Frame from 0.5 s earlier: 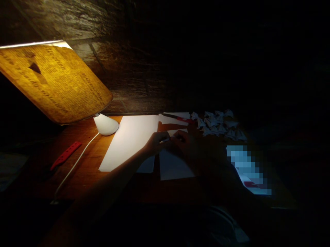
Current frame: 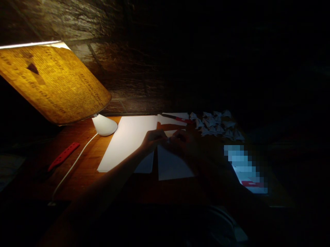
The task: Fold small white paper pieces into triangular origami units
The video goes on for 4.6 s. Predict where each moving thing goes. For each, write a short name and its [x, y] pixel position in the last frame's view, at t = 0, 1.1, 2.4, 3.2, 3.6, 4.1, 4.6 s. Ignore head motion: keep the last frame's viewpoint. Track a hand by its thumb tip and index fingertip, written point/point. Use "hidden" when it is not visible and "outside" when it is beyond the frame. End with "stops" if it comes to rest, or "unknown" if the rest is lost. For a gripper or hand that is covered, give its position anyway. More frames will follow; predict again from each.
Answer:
left hand: [171, 138]/[165, 143] [169, 138]/[169, 129] [174, 145]/[167, 143] [171, 138]/[165, 139] stops

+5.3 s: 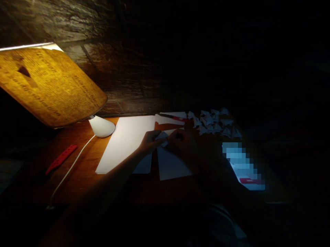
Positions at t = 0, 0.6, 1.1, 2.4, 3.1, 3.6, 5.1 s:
left hand: [169, 139]/[164, 141] [166, 136]/[159, 138] [169, 139]/[161, 142] [171, 141]/[163, 145] [169, 139]/[160, 146] [165, 133]/[158, 140] [166, 135]/[164, 133]
right hand: [168, 137]/[170, 140] [165, 145]/[170, 143] [169, 139]/[171, 141] [167, 138]/[169, 141] [169, 135]/[174, 139] [168, 141]/[170, 134] [170, 141]/[167, 135]

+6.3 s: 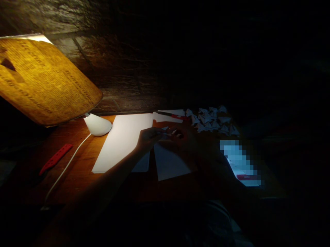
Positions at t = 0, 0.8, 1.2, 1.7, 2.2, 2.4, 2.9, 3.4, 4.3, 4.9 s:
left hand: [164, 135]/[164, 132] [164, 134]/[164, 132] [166, 135]/[163, 128] [166, 136]/[162, 133] [167, 136]/[163, 140] [168, 136]/[163, 140] [169, 137]/[163, 141] [166, 136]/[163, 138] stops
right hand: [167, 136]/[167, 134] [168, 134]/[167, 136] [168, 132]/[168, 134] [168, 132]/[175, 129] [168, 133]/[171, 131] [168, 133]/[171, 132] [169, 132]/[173, 132] [166, 133]/[168, 135] stops

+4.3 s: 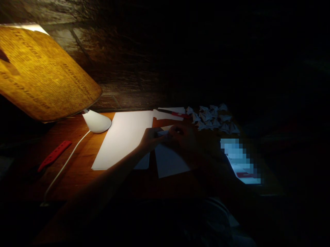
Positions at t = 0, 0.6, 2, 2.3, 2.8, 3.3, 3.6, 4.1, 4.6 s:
right hand: [169, 131]/[171, 134] [168, 132]/[169, 134] [168, 131]/[172, 135] [167, 133]/[170, 131] [167, 132]/[169, 131] [170, 133]/[169, 133] [169, 135]/[168, 135] [167, 138]/[168, 138] [165, 132]/[170, 138]

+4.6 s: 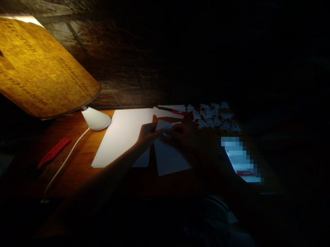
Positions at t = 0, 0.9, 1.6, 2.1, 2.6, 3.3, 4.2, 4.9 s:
right hand: [165, 130]/[170, 136] [164, 129]/[170, 136] [164, 137]/[171, 139] [162, 133]/[170, 137] [166, 132]/[173, 136] [166, 134]/[170, 137] [169, 130]/[172, 134] [165, 135]/[172, 139]

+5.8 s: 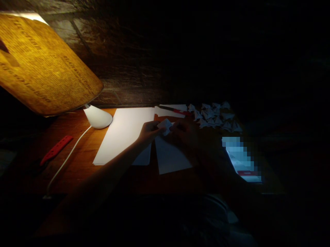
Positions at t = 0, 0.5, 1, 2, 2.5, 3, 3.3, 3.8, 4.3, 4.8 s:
right hand: [169, 128]/[174, 131] [169, 135]/[173, 136] [166, 137]/[171, 138] [164, 138]/[168, 140] [167, 135]/[170, 136] stops

